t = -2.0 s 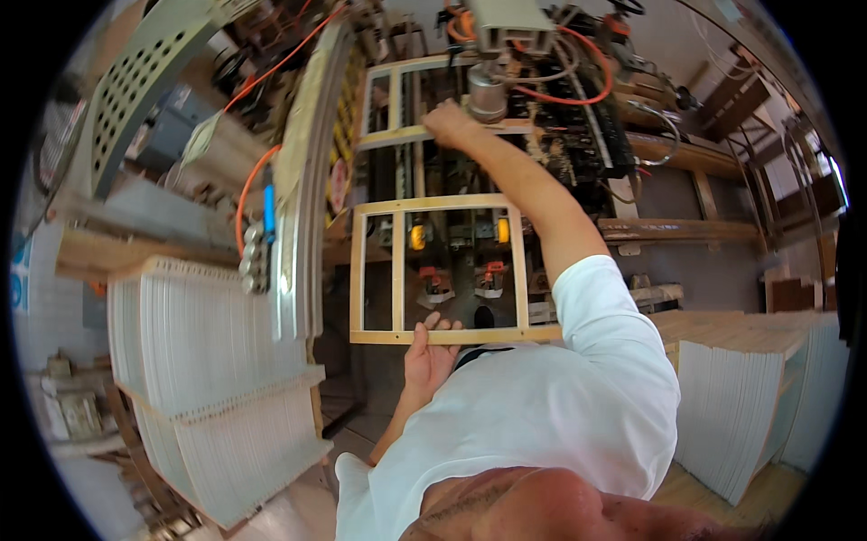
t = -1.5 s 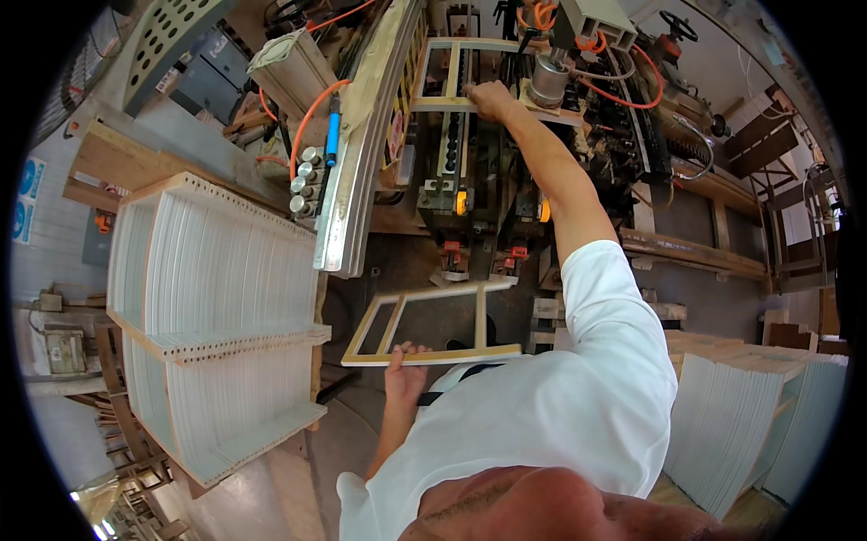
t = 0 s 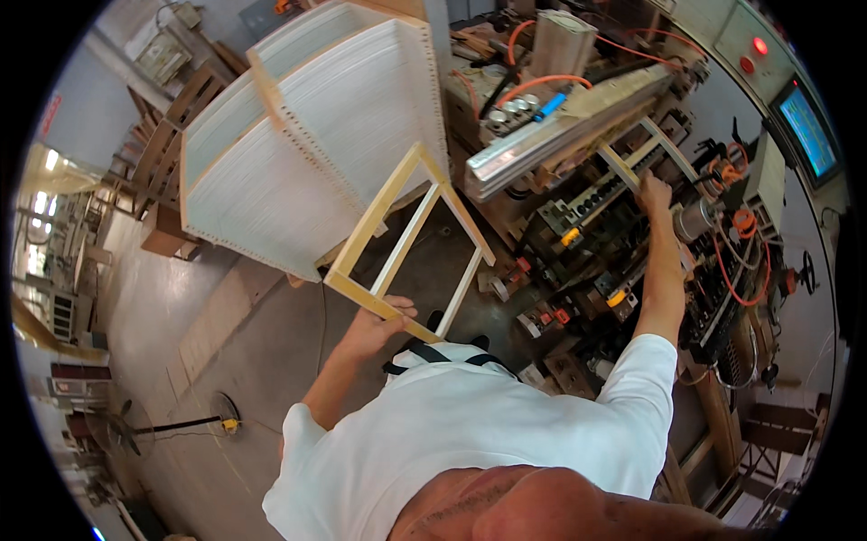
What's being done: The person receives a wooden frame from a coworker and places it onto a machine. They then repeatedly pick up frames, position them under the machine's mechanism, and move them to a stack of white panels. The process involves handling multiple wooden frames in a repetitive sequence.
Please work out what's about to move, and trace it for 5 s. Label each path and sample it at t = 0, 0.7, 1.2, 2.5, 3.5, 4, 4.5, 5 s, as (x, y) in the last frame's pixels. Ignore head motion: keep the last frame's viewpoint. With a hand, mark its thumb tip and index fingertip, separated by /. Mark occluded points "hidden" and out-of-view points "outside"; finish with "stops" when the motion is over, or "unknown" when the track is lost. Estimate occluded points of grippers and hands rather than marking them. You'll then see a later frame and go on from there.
wooden frame with white edges: (410, 243) (294, 38) (316, 44) (323, 30) stops
wooden frame with white edges: hidden hidden hidden outside (612, 254) (614, 240) stops
left hand: (404, 319)/(407, 304) (219, 55)/(234, 57) (306, 49)/(297, 51) (520, 371)/(544, 355) (557, 223)/(570, 230) (549, 208)/(557, 213) (541, 210)/(548, 214) (540, 210)/(548, 214)
right hand: (642, 188)/(645, 180) (544, 241)/(556, 230) (573, 349)/(584, 344) outside (573, 313)/(591, 302) (576, 291)/(589, 280) stops

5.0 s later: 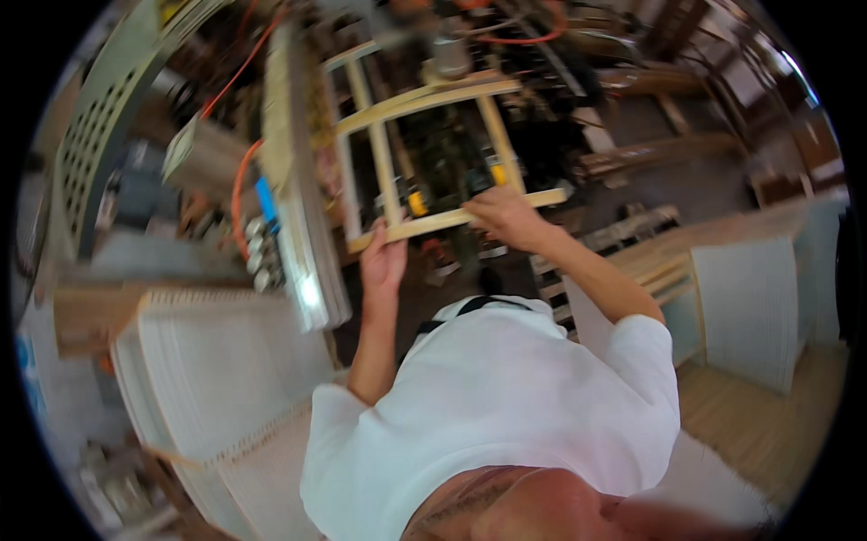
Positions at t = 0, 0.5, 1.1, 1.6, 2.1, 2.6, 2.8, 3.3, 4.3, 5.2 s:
wooden frame with white edges: (387, 76) (387, 76) (387, 76) (387, 76) (387, 76) (387, 76) (386, 80) (403, 111) (403, 120) (443, 295)
wooden frame with white edges: (433, 158) (434, 161) (439, 159) (435, 154) (408, 107) (386, 73) stops
left hand: (380, 226)/(386, 218) (378, 232)/(385, 225) (379, 232)/(383, 225) (382, 224)/(386, 219) (363, 174)/(378, 167) (399, 127)/(420, 129) (371, 118)/(396, 121) (407, 145)/(426, 136) (407, 154)/(417, 149) (438, 357)/(449, 350)
right hand: (478, 227)/(468, 208) (479, 229)/(469, 210) (475, 230)/(467, 212) (476, 215)/(467, 197) (450, 138)/(442, 131) (421, 94)/(417, 91) (409, 101)/(405, 97) (414, 97)/(408, 94) (412, 95)/(408, 94) (401, 97)/(392, 95)

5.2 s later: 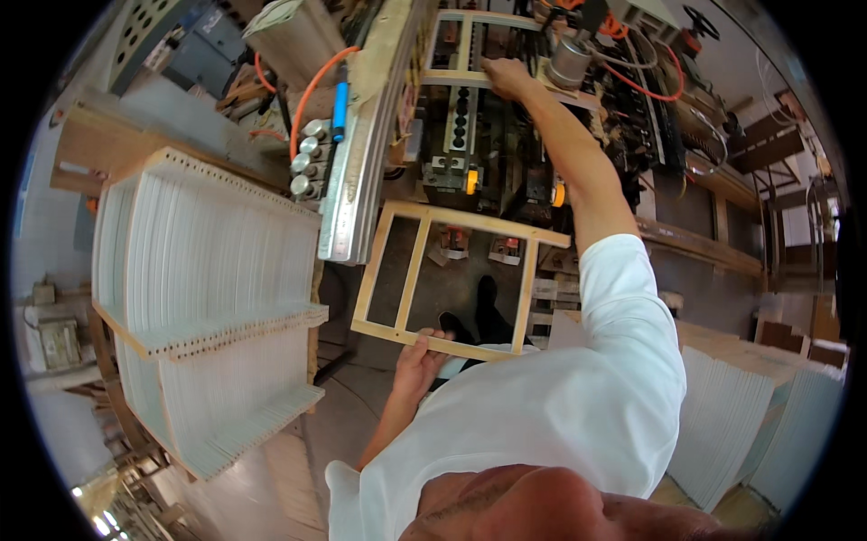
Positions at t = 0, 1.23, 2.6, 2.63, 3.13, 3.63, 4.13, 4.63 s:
wooden frame with white edges: (454, 281) (372, 320) (113, 235) (110, 238) (107, 256) stops
wooden frame with white edges: hidden hidden hidden hidden hidden (758, 439) (763, 411) (615, 268)
left hand: (421, 338)/(434, 335) (407, 361)/(402, 353) (93, 294)/(103, 315) (90, 299)/(99, 319) (401, 359)/(404, 348) (507, 334)/(507, 329) (541, 338)/(540, 325) (559, 262)/(578, 259)
right hand: (496, 79)/(488, 72) (494, 77)/(487, 62) (535, 279)/(538, 268) (528, 283)/(531, 272) (596, 307)/(608, 294) (751, 416)/(750, 427) (764, 410)/(778, 396) (600, 315)/(600, 293)

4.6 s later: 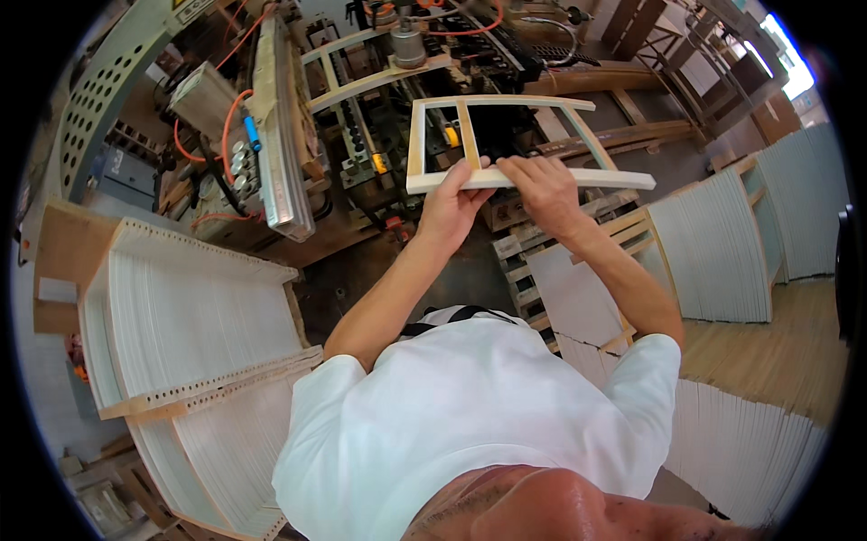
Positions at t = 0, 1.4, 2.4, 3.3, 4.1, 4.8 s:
wooden frame with white edges: (359, 65) (359, 65) (359, 65) (355, 79) (394, 236) (401, 301)
wooden frame with white edges: (508, 139) (393, 124) (357, 65) (351, 66) (345, 68) (345, 71)
left hand: (462, 162)/(480, 156) (345, 172)/(355, 161) (351, 125)/(364, 122) (343, 107)/(363, 99) (397, 292)/(412, 280) (391, 310)/(397, 310)
right hand: (522, 182)/(507, 161) (428, 173)/(420, 156) (393, 86)/(389, 83) (372, 93)/(363, 86) (371, 86)/(361, 82) (361, 91)/(350, 87)

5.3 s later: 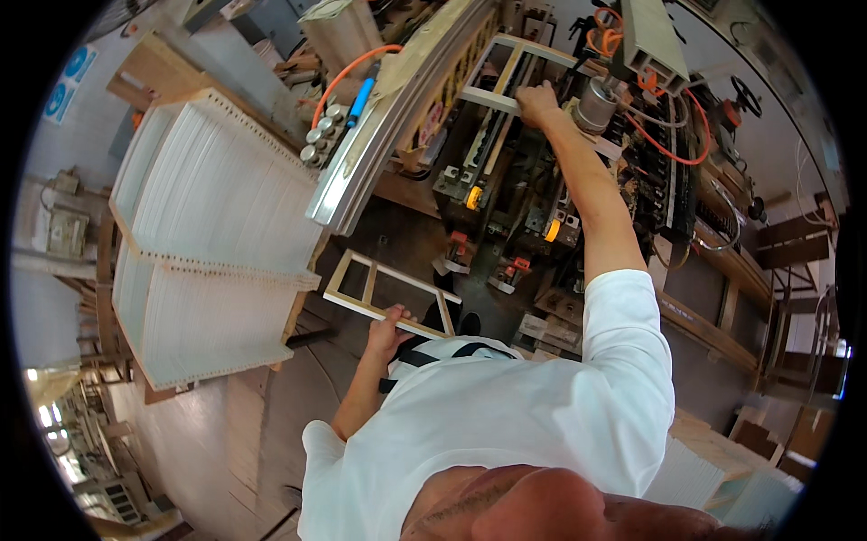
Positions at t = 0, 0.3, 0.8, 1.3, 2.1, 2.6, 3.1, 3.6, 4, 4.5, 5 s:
wooden frame with white edges: (396, 293) (369, 291) (182, 323) (135, 159) (135, 169) (151, 143) (137, 165) stops
wooden frame with white edges: hidden hidden hidden hidden hidden outside (698, 526) (706, 468) (550, 285) (499, 174) (511, 157)
left hand: (399, 307)/(403, 309) (389, 336)/(392, 330) (195, 399)/(200, 382) (91, 202)/(105, 195) (161, 162)/(158, 162) (172, 145)/(173, 128) (239, 199)/(227, 147) (570, 386)/(579, 355) (505, 238)/(522, 234) (455, 179)/(471, 176) (461, 168)/(476, 166)
right hand: (531, 108)/(528, 107) (530, 106)/(526, 100) (494, 95)/(510, 73) (480, 270)/(486, 257) (470, 304)/(475, 294) (580, 404)/(591, 398) (679, 528)/(677, 537) (699, 474)/(718, 466) (555, 324)/(565, 303) (508, 246)/(517, 228) (523, 225)/(528, 207)

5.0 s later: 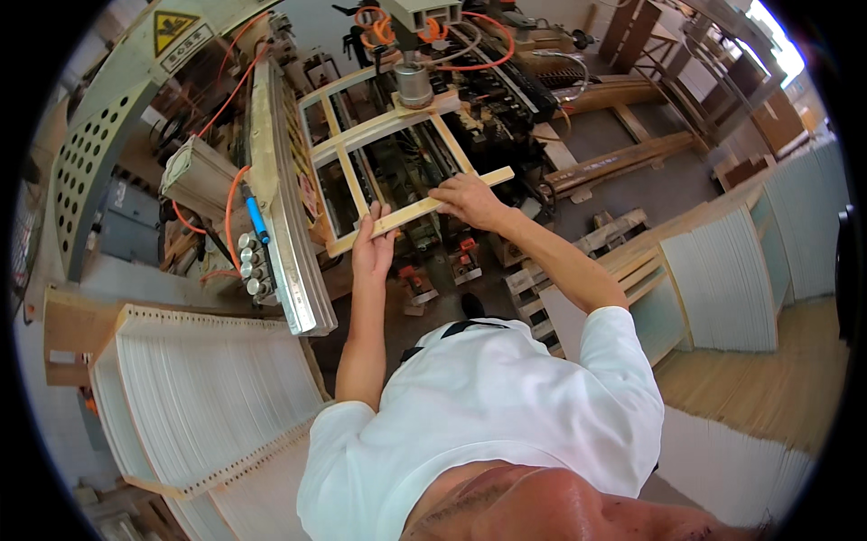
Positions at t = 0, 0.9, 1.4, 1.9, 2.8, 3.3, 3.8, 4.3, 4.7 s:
wooden frame with white edges: (360, 108) (357, 116) (380, 163) (421, 285) (405, 351) (370, 365) outside (117, 437) (116, 394)
wooden frame with white edges: (393, 169) (351, 104) (350, 104) (351, 111) (351, 110) (349, 112) (352, 121) (370, 134) (370, 134)
left hand: (364, 216)/(372, 206) (348, 148)/(372, 148) (382, 186)/(392, 182) (427, 346)/(436, 332) (415, 361)/(418, 359) (427, 375)/(420, 371) outside (123, 506)/(122, 494) (107, 456)/(120, 474)
right hand: (443, 211)/(435, 195) (375, 135)/(364, 133) (376, 134)/(365, 132) (377, 130)/(363, 128) (365, 138)/(355, 136) (371, 134)/(350, 125) (342, 139)/(333, 118) (391, 268)/(382, 253) (527, 250)/(526, 240)

